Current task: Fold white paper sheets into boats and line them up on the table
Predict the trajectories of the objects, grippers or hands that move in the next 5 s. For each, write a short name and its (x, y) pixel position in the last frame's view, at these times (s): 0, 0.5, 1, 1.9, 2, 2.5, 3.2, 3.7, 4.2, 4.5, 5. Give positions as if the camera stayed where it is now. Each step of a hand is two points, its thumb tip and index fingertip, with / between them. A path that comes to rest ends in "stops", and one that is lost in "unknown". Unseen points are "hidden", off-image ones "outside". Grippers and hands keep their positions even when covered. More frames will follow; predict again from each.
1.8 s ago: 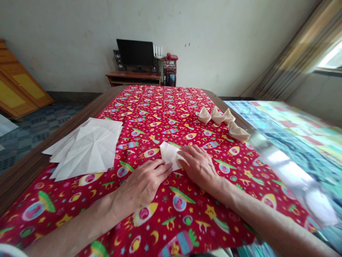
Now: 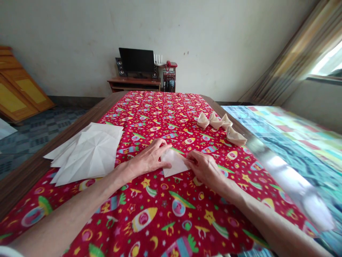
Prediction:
white folded paper sheet: (175, 163) (174, 157) (173, 158) (172, 159) (171, 158) (172, 157) (171, 155) (171, 158) (171, 157) (171, 158) (174, 153)
left hand: (171, 165)/(173, 146) (169, 160)/(171, 148) (169, 159)/(172, 143) (168, 156)/(167, 151) (167, 155)/(166, 152) (162, 158)/(163, 161) (175, 174)/(180, 159) (162, 174)/(168, 160) (157, 153)/(158, 151) (165, 157)/(161, 148) (165, 150)/(165, 150)
right hand: (187, 161)/(189, 163) (183, 151)/(181, 149) (181, 154)/(180, 150) (178, 154)/(179, 154) (179, 153)/(179, 153) (181, 155)/(183, 158) (181, 166)/(175, 160) (186, 165)/(181, 159) (183, 162)/(183, 163) (182, 160)/(183, 160) (185, 150)/(185, 148)

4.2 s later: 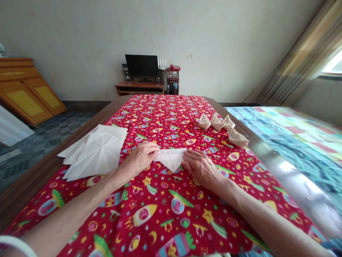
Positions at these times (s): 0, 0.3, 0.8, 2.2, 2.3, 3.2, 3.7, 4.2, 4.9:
left hand: (159, 153)/(160, 152) (166, 157)/(163, 149) (166, 151)/(166, 150) (163, 155)/(158, 162) (163, 156)/(156, 162) (166, 164)/(178, 157) (165, 168)/(179, 159) (165, 171)/(175, 159) (154, 170)/(162, 161)
right hand: (183, 163)/(183, 164) (183, 160)/(183, 161) (185, 151)/(185, 149) (184, 155)/(188, 158) (183, 155)/(188, 157) (182, 153)/(187, 156) (185, 154)/(183, 153) (177, 175)/(174, 159) (186, 166)/(184, 163)

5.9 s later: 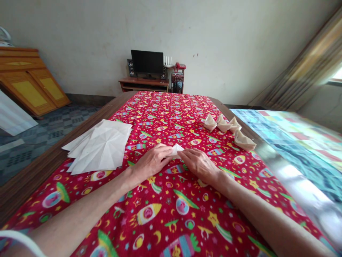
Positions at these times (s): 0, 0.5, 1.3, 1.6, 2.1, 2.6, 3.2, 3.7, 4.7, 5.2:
white folded paper sheet: (176, 151) (175, 148) (175, 149) (180, 153) (175, 158) stops
left hand: (172, 157)/(176, 153) (176, 154)/(167, 132) (175, 148)/(179, 132) (173, 149)/(179, 135) (167, 157)/(179, 151) (168, 159)/(175, 152) (166, 168)/(173, 169) (165, 167)/(172, 166) (162, 161)/(173, 155) (167, 157)/(165, 160)
right hand: (183, 159)/(178, 157) (185, 152)/(184, 155) (181, 151)/(182, 148) (188, 148)/(184, 148) (183, 158)/(180, 157) (183, 159)/(179, 157) (183, 160)/(178, 155) (183, 161)/(178, 156) (180, 165)/(176, 164) (181, 158)/(183, 163)

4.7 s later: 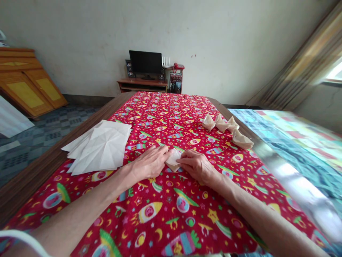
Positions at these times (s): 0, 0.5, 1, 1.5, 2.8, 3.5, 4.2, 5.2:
left hand: (162, 161)/(173, 154) (167, 157)/(165, 159) (167, 155)/(162, 158) (170, 163)/(176, 158) (163, 163)/(163, 160) (170, 147)/(167, 156) (169, 153)/(172, 144) (162, 168)/(174, 168)
right hand: (180, 164)/(176, 164) (181, 158)/(183, 162) (180, 155)/(185, 159) (180, 156)/(185, 159) (187, 171)/(181, 164) (170, 162)/(172, 149) (182, 153)/(181, 154) (182, 167)/(178, 165)

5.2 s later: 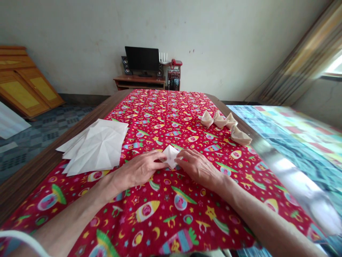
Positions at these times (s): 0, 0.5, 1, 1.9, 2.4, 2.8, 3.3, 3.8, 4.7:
left hand: (159, 166)/(171, 166) (164, 163)/(167, 162) (163, 154)/(160, 158) (163, 152)/(163, 151) (158, 164)/(174, 155) (155, 164)/(173, 155) (148, 166)/(163, 156) (156, 157)/(166, 151) (165, 154)/(170, 141)
right hand: (180, 165)/(175, 163) (178, 164)/(174, 162) (177, 154)/(179, 155) (176, 152)/(181, 154) (177, 152)/(180, 151) (180, 160)/(177, 159) (183, 160)/(181, 160) (173, 156)/(172, 155) (171, 154)/(171, 155)

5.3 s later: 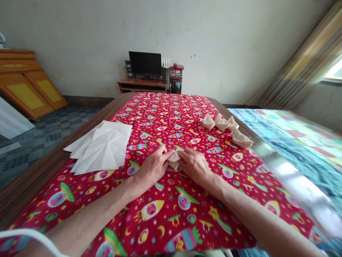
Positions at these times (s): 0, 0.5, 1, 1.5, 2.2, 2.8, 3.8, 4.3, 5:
left hand: (167, 159)/(177, 153) (167, 160)/(177, 151) (167, 160)/(179, 151) (169, 162)/(179, 157) (168, 166)/(170, 169) (170, 163)/(168, 167) (174, 164)/(166, 167) (169, 163)/(164, 167) (169, 154)/(170, 152)
right hand: (181, 158)/(180, 160) (180, 157)/(178, 160) (180, 158)/(179, 159) (182, 163)/(181, 163) (183, 165)/(182, 167) (182, 162)/(183, 164) (177, 163)/(183, 163) (182, 162)/(184, 164) (175, 159)/(178, 165)

